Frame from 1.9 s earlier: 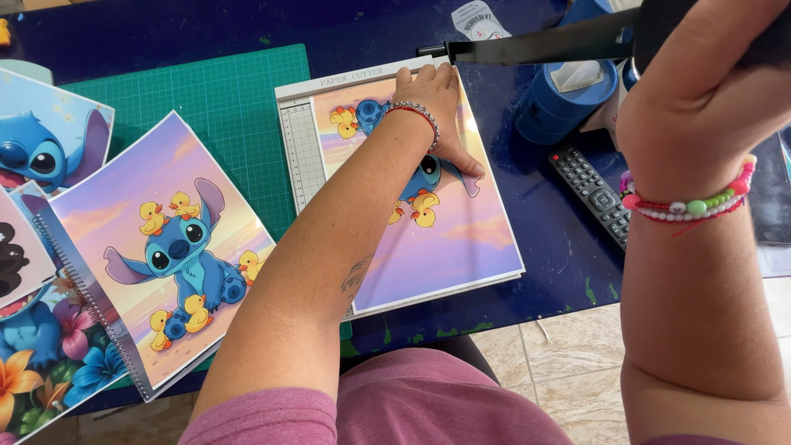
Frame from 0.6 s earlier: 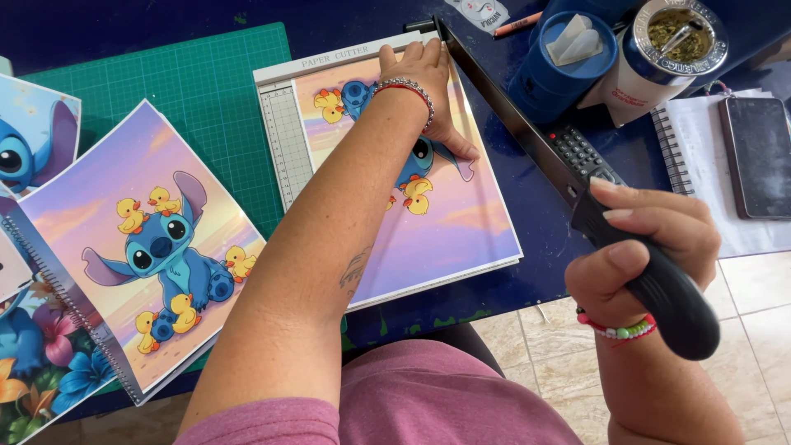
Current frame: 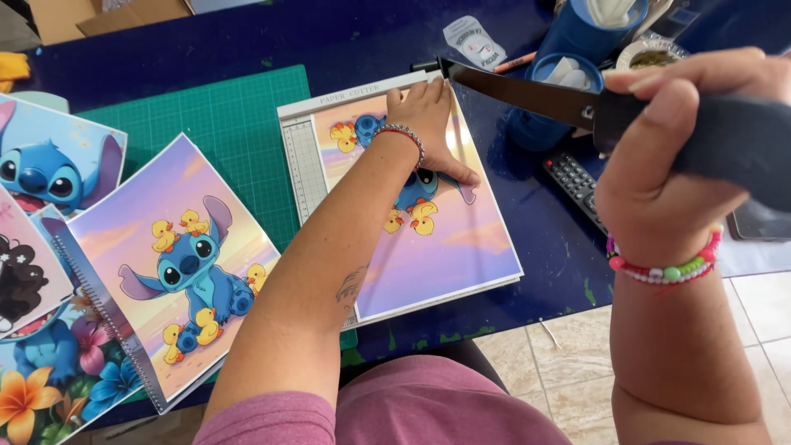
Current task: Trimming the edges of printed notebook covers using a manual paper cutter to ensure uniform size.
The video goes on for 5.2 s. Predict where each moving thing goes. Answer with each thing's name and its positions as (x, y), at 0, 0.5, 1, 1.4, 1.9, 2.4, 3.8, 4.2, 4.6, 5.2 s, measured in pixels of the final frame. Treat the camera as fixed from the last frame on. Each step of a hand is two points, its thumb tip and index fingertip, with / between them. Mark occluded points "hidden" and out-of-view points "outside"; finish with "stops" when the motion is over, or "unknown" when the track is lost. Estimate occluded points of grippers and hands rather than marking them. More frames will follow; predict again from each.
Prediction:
paper cutter blade arm with black handle: (578, 109) (589, 57) (588, 62) (583, 70) (563, 137) (550, 196) (530, 222) (525, 224) (542, 215) (544, 219)
right hand: (686, 77)/(656, 90) outside/(668, 15) outside/(693, 1) (697, 2)/(644, 43) (656, 135)/(630, 135) (609, 239)/(605, 223) (574, 301)/(576, 280) (568, 304)/(573, 284) (587, 279)/(588, 262) (592, 277)/(592, 260)

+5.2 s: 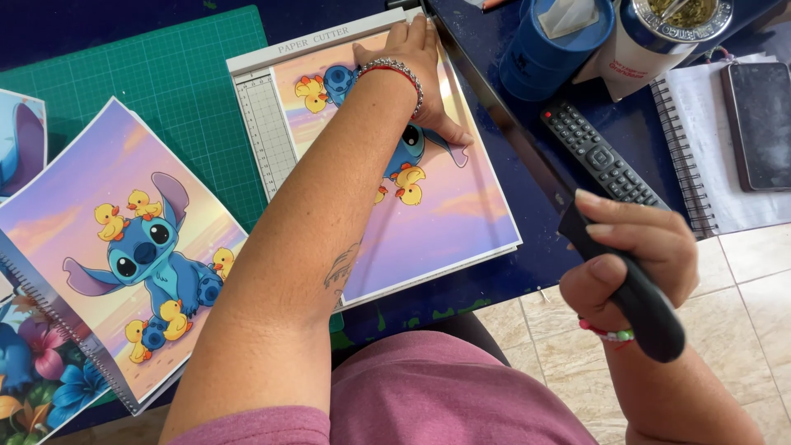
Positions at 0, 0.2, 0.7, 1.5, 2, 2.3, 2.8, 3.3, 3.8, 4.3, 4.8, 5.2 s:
paper cutter blade arm with black handle: (550, 185) (562, 160) outside (605, 27) (564, 153) (535, 186) (530, 189) (519, 177) (512, 172) (511, 185) stops
right hand: (609, 254)/(605, 231) (634, 221)/(630, 202) outside outside (633, 200)/(622, 188) (584, 258)/(586, 241) (562, 376)/(585, 252) (539, 280)/(561, 210) (541, 280)/(555, 220) (541, 285)/(549, 230) (538, 287)/(546, 234) (535, 286)/(543, 236)

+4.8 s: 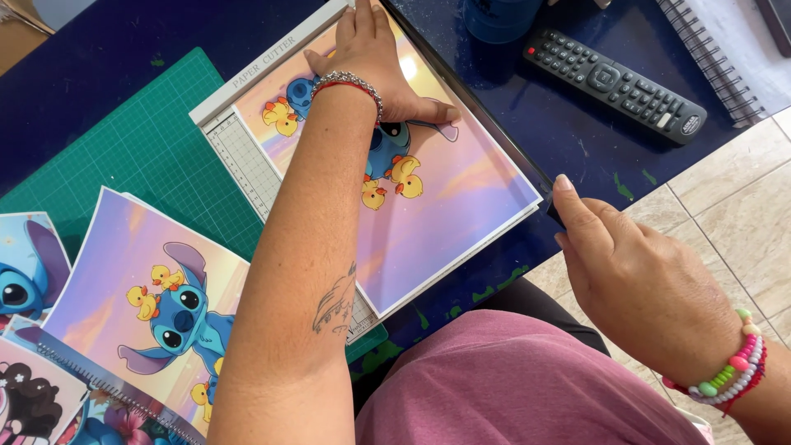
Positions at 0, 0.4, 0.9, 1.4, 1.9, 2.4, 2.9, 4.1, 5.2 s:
paper cutter blade arm with black handle: (509, 146) (510, 149) (513, 150) (508, 151) (504, 148) (506, 144) (506, 144) (562, 113) (556, 70)
Stitch with ducklings printed cover: (388, 157) (388, 156) (389, 155) (390, 161) (388, 161) (377, 166) (375, 165) (372, 202) (356, 228)
left hand: (465, 123)/(378, 2) (461, 122)/(384, 1) (459, 119)/(390, 16) (461, 116)/(384, 30) (518, 177)/(467, 103) (519, 178)/(467, 103) (520, 178)/(469, 103) (501, 178)/(451, 112) (647, 142)/(627, 132)
right hand: (570, 243)/(562, 184) (566, 242)/(560, 187) (565, 240)/(561, 188) (565, 247)/(560, 191) (559, 241)/(556, 186) (563, 241)/(557, 184) (565, 238)/(559, 184) (678, 180)/(733, 143) (688, 74)/(702, 30)

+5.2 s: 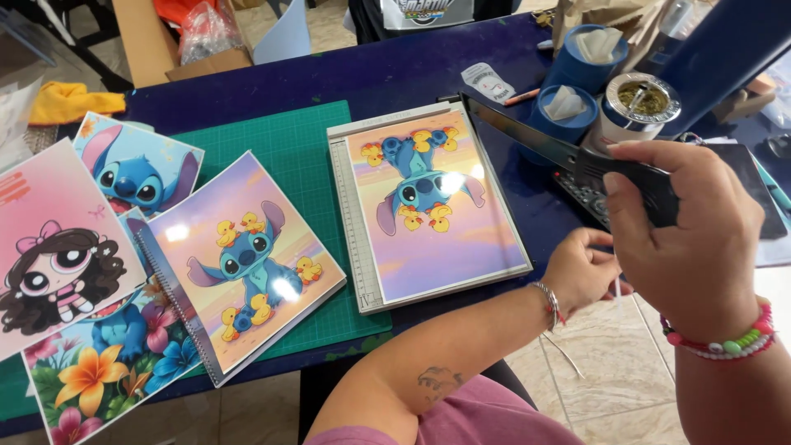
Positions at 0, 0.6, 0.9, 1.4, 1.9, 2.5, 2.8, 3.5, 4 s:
paper cutter blade arm with black handle: (562, 153) (575, 140) (581, 68) (583, 47) (588, 51) (581, 55) (580, 55) (590, 55) (582, 55)
Stitch with ducklings printed cover: (433, 204) (441, 203) (462, 212) (487, 192) (488, 186) (489, 185) (488, 184) (496, 185) (496, 182)
thin white paper trimming: (617, 284) (542, 356) stops
left hand: (625, 258)/(613, 250) (458, 217)/(435, 158) (469, 235)/(446, 172) (501, 219)/(473, 158) (500, 215)/(472, 155) (501, 214)/(472, 154) (500, 214)/(472, 155) (499, 214)/(471, 155) (503, 220)/(477, 144)
right hand: (620, 171)/(625, 152) (615, 149)/(650, 119) (627, 46)/outside (636, 11)/outside outside (642, 3)/outside (642, 4)/outside (635, 1)/(680, 80) outside/(662, 78)

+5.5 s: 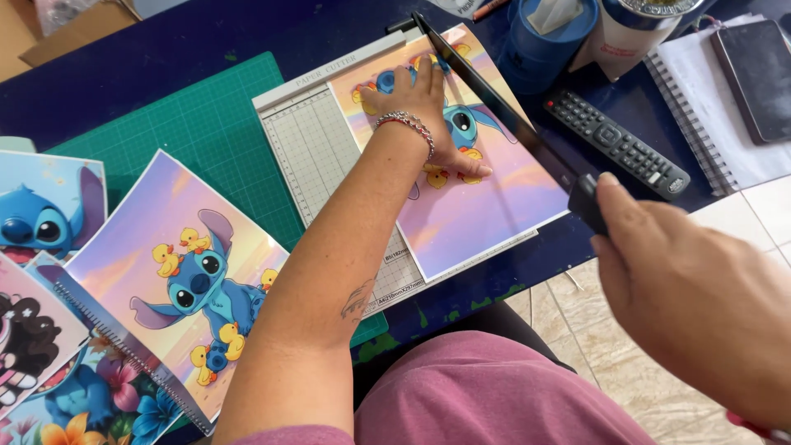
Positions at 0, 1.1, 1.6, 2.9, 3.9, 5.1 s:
paper cutter blade arm with black handle: (550, 161) (527, 167) (543, 160) (523, 160) (525, 165) (505, 237)
Stitch with ducklings printed cover: (451, 148) (438, 162) (440, 166) (430, 162) (435, 159) (371, 228)
left hand: (496, 179)/(438, 68) (497, 181)/(443, 67) (494, 175)/(447, 79) (516, 219)/(460, 99) (527, 220)/(461, 97) (365, 300)/(376, 266)
right hand: (603, 247)/(606, 177) (555, 278)/(561, 226) (563, 272)/(563, 217) (560, 272)/(562, 220) (547, 270)/(553, 221) unknown

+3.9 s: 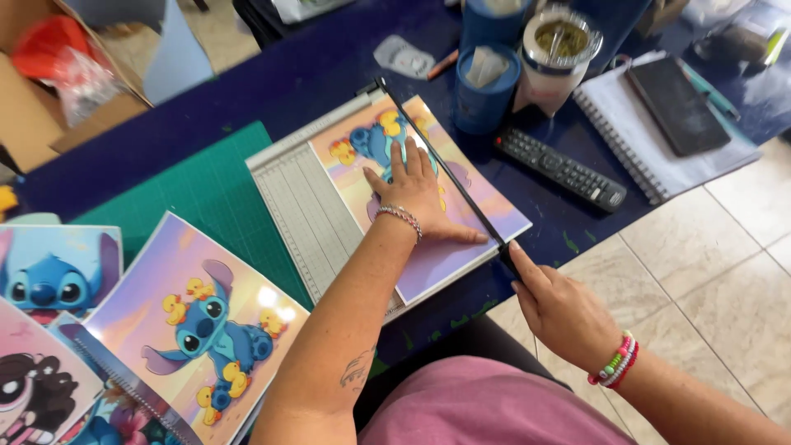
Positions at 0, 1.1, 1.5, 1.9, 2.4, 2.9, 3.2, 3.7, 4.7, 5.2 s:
paper cutter blade arm with black handle: (467, 199) (460, 260) hidden hidden hidden hidden hidden hidden hidden hidden
Stitch with ducklings printed cover: (404, 201) (353, 261) (38, 332) outside outside outside stops
Stitch with ducklings printed cover: (194, 328) (194, 328) (194, 328) (194, 328) (194, 328) (194, 328) (219, 324) (210, 323) (204, 315) (205, 322)
wide printed offcut strip: (470, 167) hidden hidden hidden (225, 317) (238, 321) (238, 321) (239, 315) (233, 314) (233, 318)
spiral-bound notebook: (132, 386) (132, 386) (132, 386) (132, 386) (132, 386) (132, 386) (166, 388) (157, 364) stops
Stitch with tropical flowers printed cover: (121, 423) (121, 423) (121, 423) (121, 423) (121, 423) (121, 423) (121, 423) (121, 423) (116, 416) outside
left hand: (488, 245)/(421, 149) (353, 330)/(359, 297) outside outside outside outside (158, 423)/(135, 412) (179, 384)/(151, 358) outside outside

